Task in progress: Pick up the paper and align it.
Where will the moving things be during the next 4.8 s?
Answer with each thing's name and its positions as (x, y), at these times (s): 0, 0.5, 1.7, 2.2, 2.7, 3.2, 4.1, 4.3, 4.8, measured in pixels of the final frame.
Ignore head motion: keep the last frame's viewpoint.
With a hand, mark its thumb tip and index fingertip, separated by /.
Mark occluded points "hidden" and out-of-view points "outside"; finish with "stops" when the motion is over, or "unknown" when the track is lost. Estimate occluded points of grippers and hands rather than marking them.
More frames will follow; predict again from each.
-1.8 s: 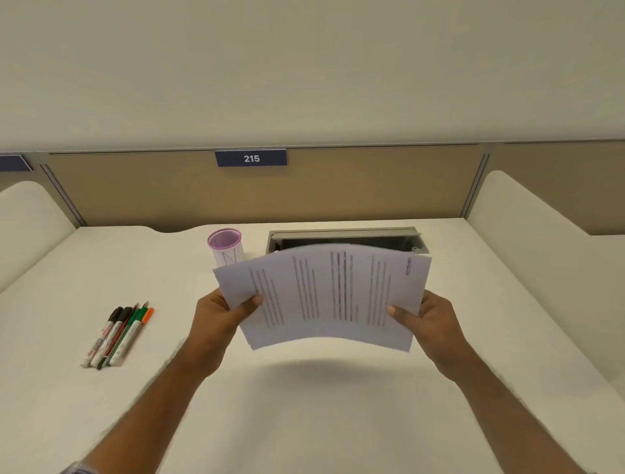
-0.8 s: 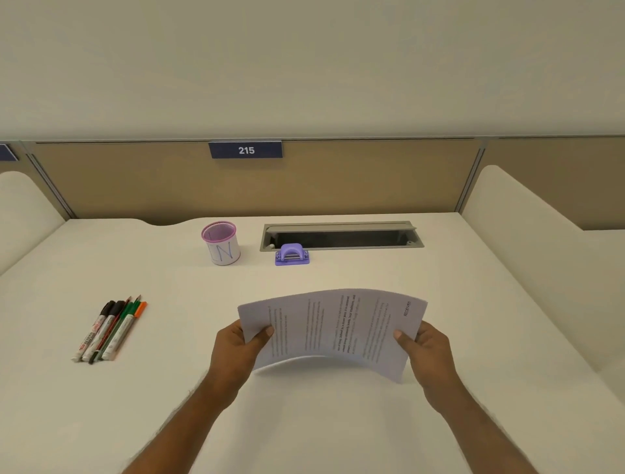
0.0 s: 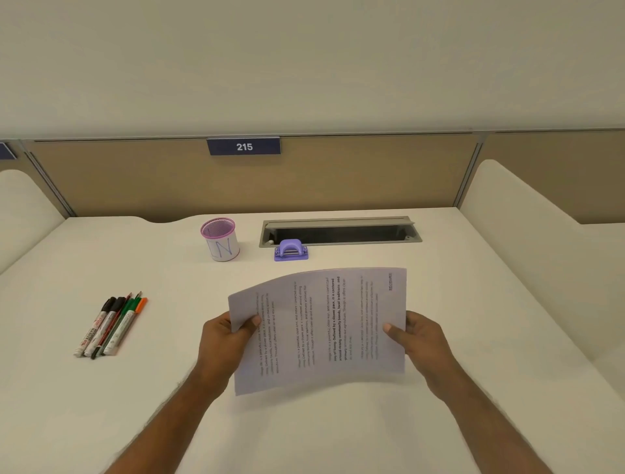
stack of printed white paper: (320, 326) (314, 303) (323, 327) (327, 320) (329, 320) (329, 323) (283, 278) (291, 274) (315, 269)
left hand: (256, 315)/(261, 315) (259, 320)/(260, 313) (294, 295)/(303, 287) (299, 311)/(305, 301) (302, 318)/(307, 311) (300, 331)/(306, 325) (272, 301)/(270, 291) (278, 299)/(277, 287) (298, 288)/(299, 276)
right hand: (385, 324)/(383, 314) (368, 313)/(361, 302) (351, 320)/(343, 301) (353, 325)/(353, 310) (356, 327)/(354, 320) (352, 339)/(350, 334) (365, 332)/(378, 315) (358, 320)/(355, 312) (370, 306)/(372, 285)

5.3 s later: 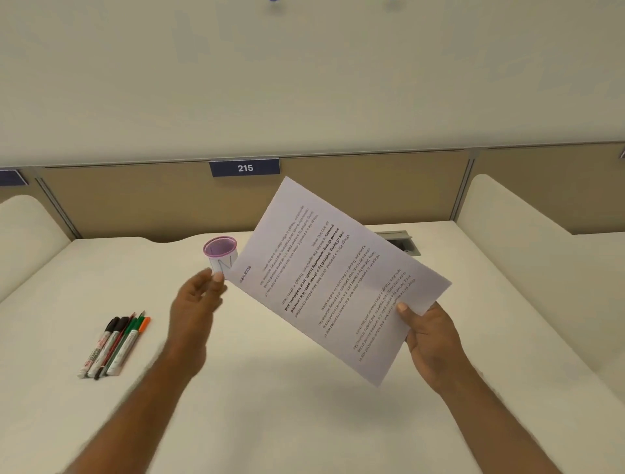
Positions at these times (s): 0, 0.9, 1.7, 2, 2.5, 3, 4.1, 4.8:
stack of printed white paper: (334, 280) (312, 320) (324, 331) (326, 333) (326, 328) (321, 330) (313, 333) (333, 318)
left hand: (221, 276)/(217, 268) (247, 292)/(251, 287) (275, 343)/(271, 338) (274, 353)/(272, 345) (275, 364)/(272, 354) (271, 366)/(269, 354) (289, 371)/(283, 355) (250, 332)/(256, 327)
right hand: (398, 304)/(396, 284) (386, 305)/(379, 293) (379, 336)/(380, 326) (384, 345)/(382, 333) (379, 353)/(378, 343) (371, 356)/(372, 343) (339, 344)/(340, 322) (358, 331)/(357, 310)

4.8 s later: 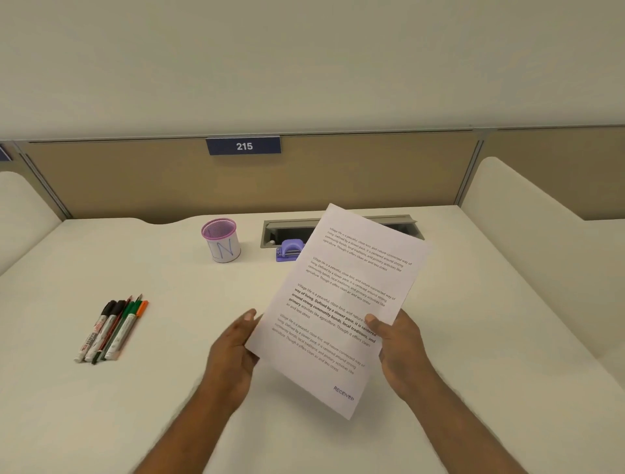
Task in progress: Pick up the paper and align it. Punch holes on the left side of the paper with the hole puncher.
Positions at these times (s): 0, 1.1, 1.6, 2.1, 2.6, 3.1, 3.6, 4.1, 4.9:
stack of printed white paper: (339, 305) (354, 337) (358, 333) (358, 331) (359, 332) (358, 333) (362, 349) (355, 345) (343, 353)
purple hole puncher: (290, 250) (290, 250) (290, 250) (298, 250) (292, 264) (283, 325) (289, 349) stops
left hand: (253, 318)/(259, 312) (306, 324)/(296, 320) (293, 265)/(289, 256) (301, 251)/(295, 233) (296, 255)/(289, 252) (281, 312)/(281, 319) (287, 335)/(287, 343) (283, 340)/(278, 347) (289, 341)/(280, 341)
right hand: (365, 318)/(364, 297) (379, 334)/(375, 324) (382, 328)/(377, 315) (381, 329)/(378, 315) (382, 329)/(377, 315) (382, 330)/(379, 318) (389, 346)/(384, 336) (379, 342)/(374, 333) (367, 345)/(362, 337)

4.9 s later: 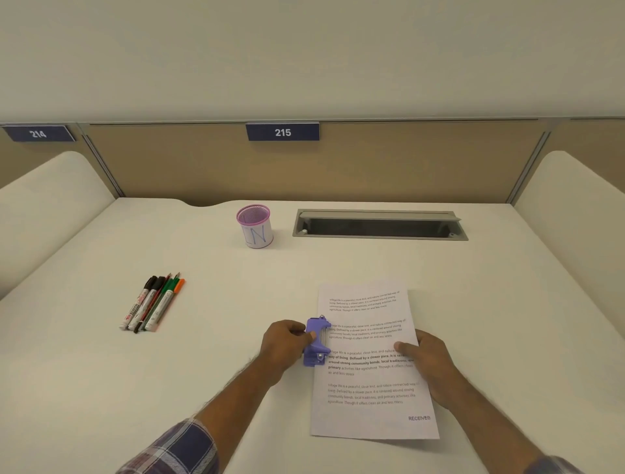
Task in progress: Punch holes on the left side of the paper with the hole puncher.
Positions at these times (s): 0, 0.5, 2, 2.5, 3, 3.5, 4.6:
stack of printed white paper: (369, 352) (367, 349) (366, 349) (366, 351) (366, 351) (366, 351) (386, 357)
purple hole puncher: (315, 341) (316, 337) (317, 322) (317, 319) (316, 319) (315, 328) (318, 345)
left hand: (314, 334)/(306, 332) (314, 310)/(305, 318) (312, 299)/(297, 289) (312, 303)/(297, 290) (311, 303)/(296, 291) (312, 304)/(297, 292) (305, 335)/(302, 323)
right hand: (395, 348)/(391, 338) (388, 336)/(385, 331) (397, 332)/(402, 329) (397, 334)/(405, 328) (397, 334)/(403, 329) (397, 345)/(401, 333) (418, 355)/(422, 338)

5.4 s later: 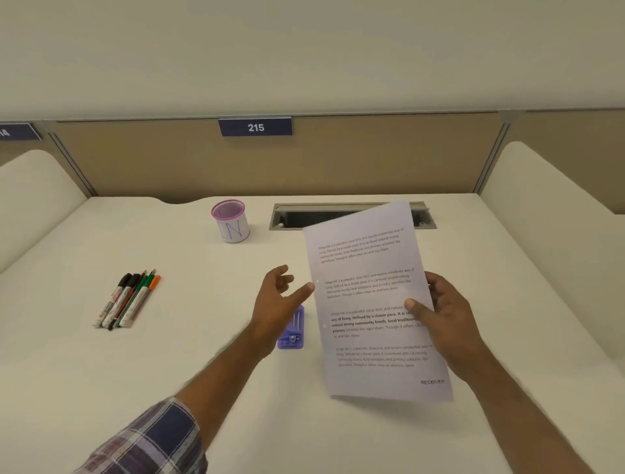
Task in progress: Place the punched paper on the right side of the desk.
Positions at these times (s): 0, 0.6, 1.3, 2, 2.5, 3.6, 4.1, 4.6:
stack of printed white paper: (374, 305) (380, 263) (388, 297) (385, 303) (383, 292) (352, 235) (373, 248) (376, 273)
left hand: (311, 283)/(288, 267) (337, 254)/(346, 248) (348, 288)/(355, 280) (335, 281)/(334, 281) (337, 282)/(342, 275) (305, 258)/(308, 251) (320, 269)/(321, 262) (288, 215)/(287, 214)
right hand: (406, 302)/(409, 277) (421, 277)/(421, 265) (430, 294)/(425, 283) (429, 294)/(420, 285) (427, 297)/(422, 286) (406, 300)/(401, 287) (417, 294)/(417, 271) (449, 302)/(442, 281)

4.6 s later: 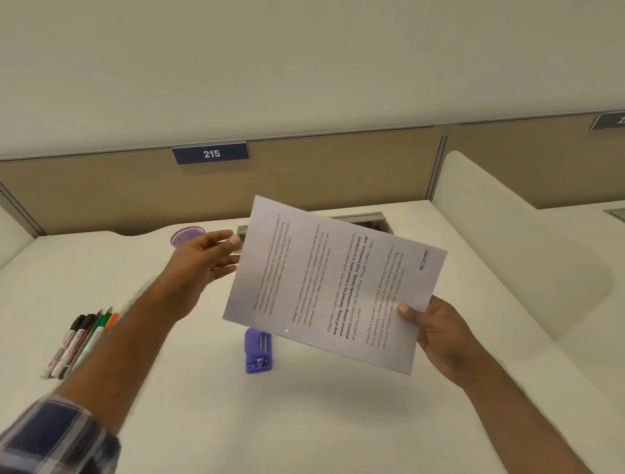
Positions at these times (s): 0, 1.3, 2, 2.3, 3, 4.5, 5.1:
stack of printed white paper: (332, 285) (367, 317) (361, 301) (349, 294) (318, 357) (452, 284) (448, 274)
left hand: (239, 238)/(240, 238) (307, 313)/(309, 309) (301, 330)/(295, 327) (319, 329)/(326, 323) (273, 350)/(281, 354) (413, 290)/(417, 292) (417, 276)/(408, 273)
right hand: (400, 306)/(393, 287) (427, 328)/(424, 318) (396, 338)/(396, 322) (377, 339)/(381, 321) (376, 351)/(368, 352) (488, 287)/(480, 285) (488, 271)/(485, 260)

